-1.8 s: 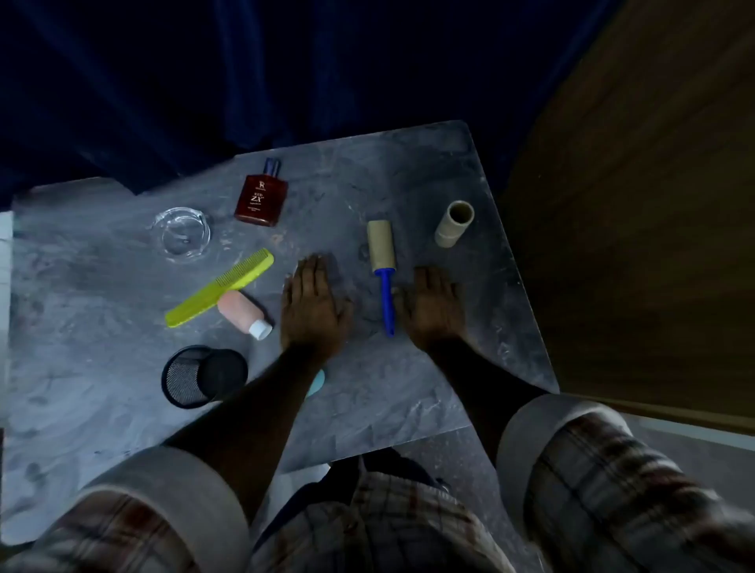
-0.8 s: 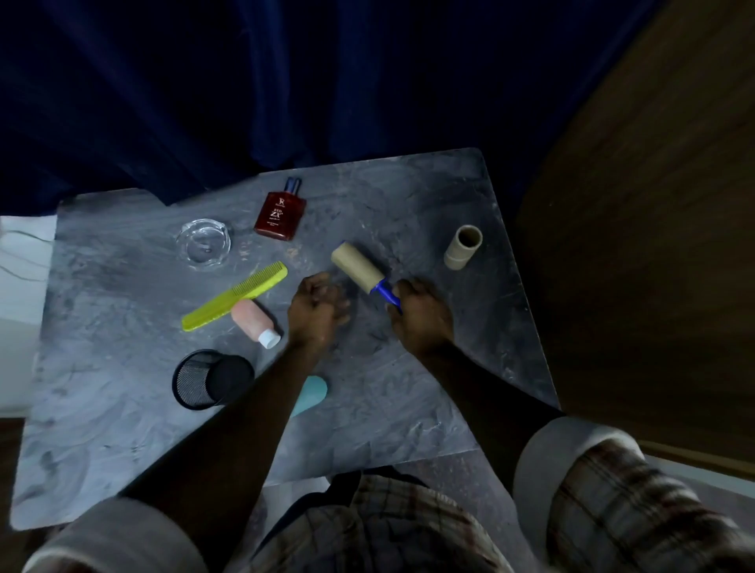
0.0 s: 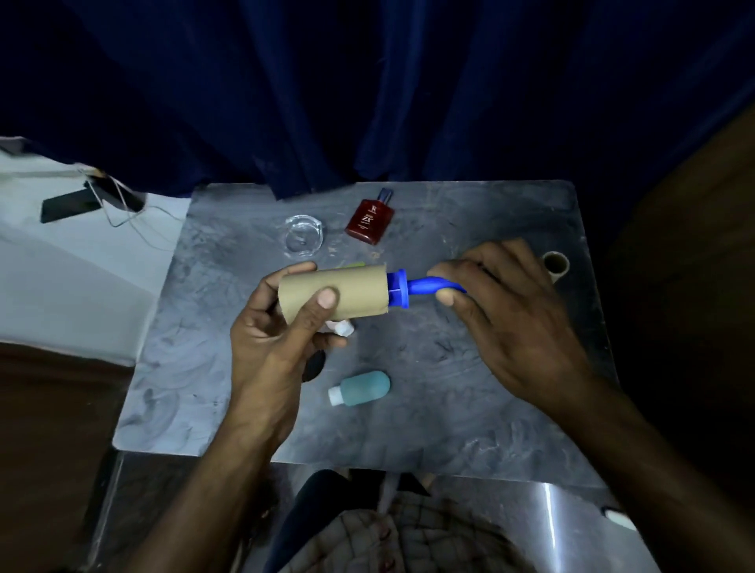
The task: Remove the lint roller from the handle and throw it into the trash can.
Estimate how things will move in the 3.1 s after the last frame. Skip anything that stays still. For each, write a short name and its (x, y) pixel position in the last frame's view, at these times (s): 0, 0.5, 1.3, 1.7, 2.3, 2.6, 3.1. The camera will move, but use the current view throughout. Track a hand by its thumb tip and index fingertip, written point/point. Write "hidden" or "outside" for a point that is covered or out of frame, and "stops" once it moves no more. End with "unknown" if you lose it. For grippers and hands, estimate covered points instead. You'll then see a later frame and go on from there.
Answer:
blue lint roller handle: (419, 287) (275, 263) outside outside outside outside outside
plain tan lint roll: (335, 293) (122, 290) outside outside outside outside outside
left hand: (330, 292)/(312, 269) (39, 299)/(93, 266) outside outside outside outside outside
right hand: (451, 284)/(443, 270) (299, 273)/(302, 237) outside outside outside (2, 504)/outside outside

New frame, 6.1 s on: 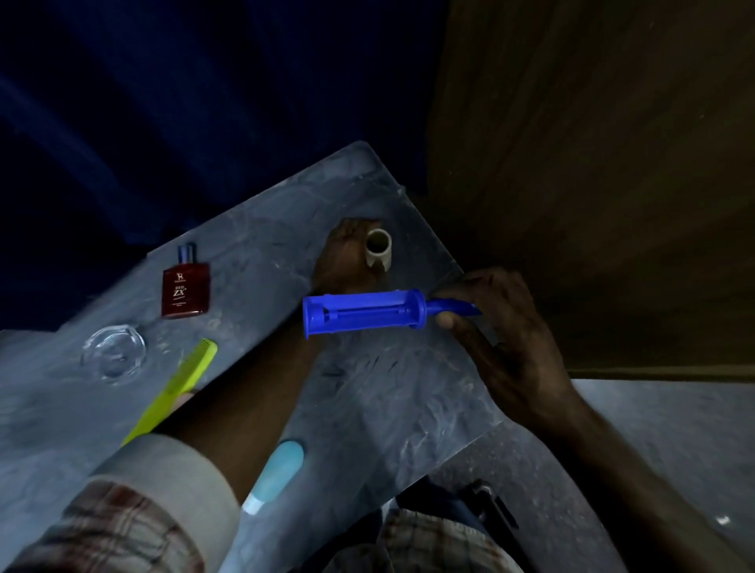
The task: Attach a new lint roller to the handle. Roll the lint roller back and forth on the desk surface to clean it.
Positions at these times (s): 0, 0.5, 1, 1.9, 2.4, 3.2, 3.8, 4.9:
blue lint roller handle: hidden (427, 265) (277, 269) (101, 365) (233, 272) (297, 313) (298, 323) (395, 278)
cream lint roll with white stripe: hidden (283, 272) (45, 361) outside (118, 297) (271, 286) (272, 294) (383, 242)

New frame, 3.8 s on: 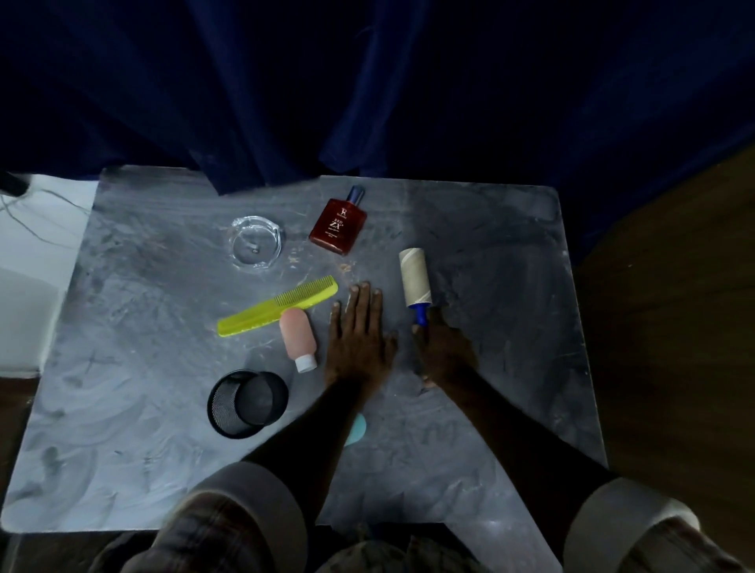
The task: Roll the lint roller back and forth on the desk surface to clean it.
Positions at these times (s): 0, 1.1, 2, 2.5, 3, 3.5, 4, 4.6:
blue lint roller handle: (421, 314) (527, 329) (455, 314) (416, 315) (495, 313) (566, 336) (516, 318) (411, 311)
cream lint roll with white stripe: (414, 276) (535, 292) (453, 276) (408, 277) (498, 277) (576, 301) (520, 281) (403, 274)
left hand: (389, 330)/(371, 291) (390, 334)/(372, 288) (407, 344)/(377, 290) stops
right hand: (416, 326)/(429, 315) (522, 336)/(520, 347) (453, 326)/(454, 335) (413, 325)/(421, 333) (488, 322)/(488, 338) (555, 350)/(553, 354) (509, 332)/(507, 338) (408, 321)/(416, 332)

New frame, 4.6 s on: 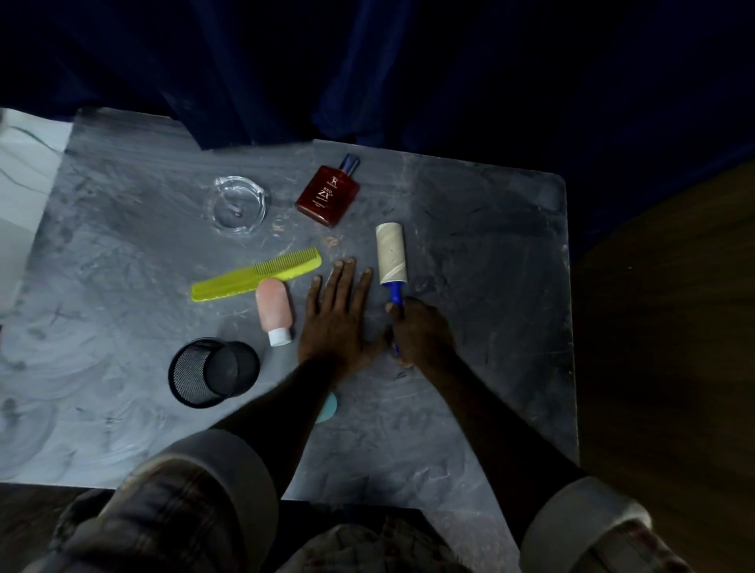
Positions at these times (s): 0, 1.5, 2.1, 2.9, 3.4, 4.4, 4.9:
blue lint roller handle: (395, 293) (516, 307) (390, 291) (467, 298) (515, 301) (415, 284) (515, 298)
cream lint roll with white stripe: (390, 253) (527, 269) (385, 251) (471, 259) (525, 265) (410, 243) (524, 260)
right hand: (391, 303)/(399, 315) (509, 320)/(505, 324) (387, 303)/(393, 313) unknown

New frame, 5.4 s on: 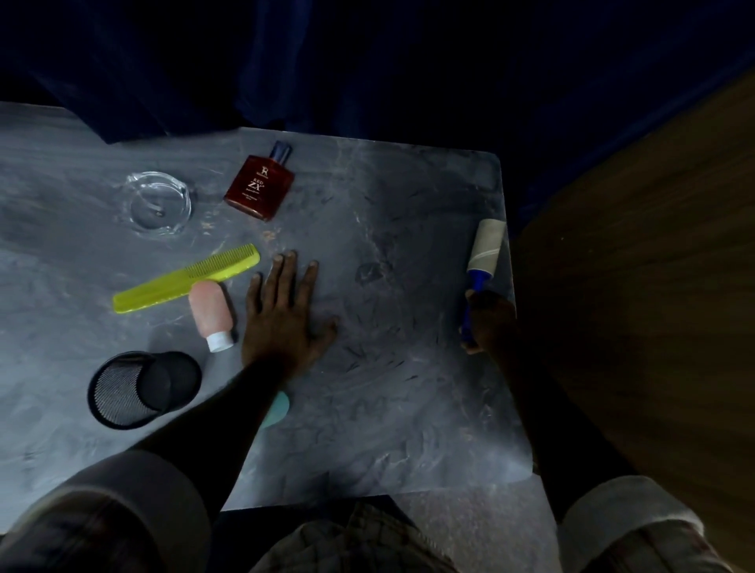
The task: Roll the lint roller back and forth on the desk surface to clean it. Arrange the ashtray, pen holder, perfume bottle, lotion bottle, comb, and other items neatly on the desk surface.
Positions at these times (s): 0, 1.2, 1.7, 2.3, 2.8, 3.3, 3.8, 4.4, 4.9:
blue lint roller handle: (477, 281) (385, 268) (403, 271) (424, 274) (363, 272) (358, 272) (350, 273) (338, 274) (338, 274)
cream lint roll with white stripe: (486, 246) (383, 226) (402, 229) (425, 232) (363, 228) (361, 228) (353, 227) (342, 227) (342, 227)
clear glass ashtray: (157, 203) (157, 203) (157, 203) (157, 203) (157, 203) (157, 203) (157, 203) (157, 203) (107, 234)
left hand: (333, 318)/(307, 260) (333, 315)/(307, 259) (333, 317)/(307, 261) (334, 316)/(307, 260) (333, 316)/(307, 261) (335, 314)/(309, 261) (334, 305)/(312, 257) (94, 208)/(97, 199) (67, 239)/(59, 239)
right hand: (469, 302)/(463, 300) (383, 280)/(389, 291) unknown

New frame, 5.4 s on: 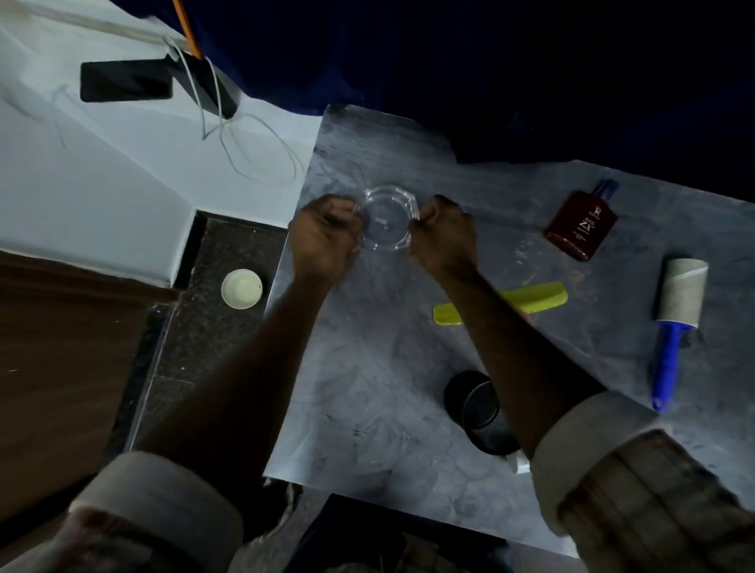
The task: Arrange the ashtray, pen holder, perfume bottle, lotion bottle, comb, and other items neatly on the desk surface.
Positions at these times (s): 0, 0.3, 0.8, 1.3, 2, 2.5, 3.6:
clear glass ashtray: (387, 217) (393, 200) (391, 203) (398, 203) stops
black mesh pen holder: (478, 410) (478, 410) (478, 410) (478, 410) (467, 393) (378, 261) (375, 276)
left hand: (355, 226)/(357, 222) (366, 200)/(362, 198) (366, 201)/(362, 199) (406, 333)/(411, 305) (453, 423)/(450, 351) (391, 297)/(353, 248) (370, 321)/(356, 289)
right hand: (416, 225)/(419, 224) (422, 206)/(426, 205) (419, 207)/(423, 205) (515, 298)/(511, 296) (518, 407)/(507, 370) (422, 263)/(418, 246) (589, 240)/(593, 239)

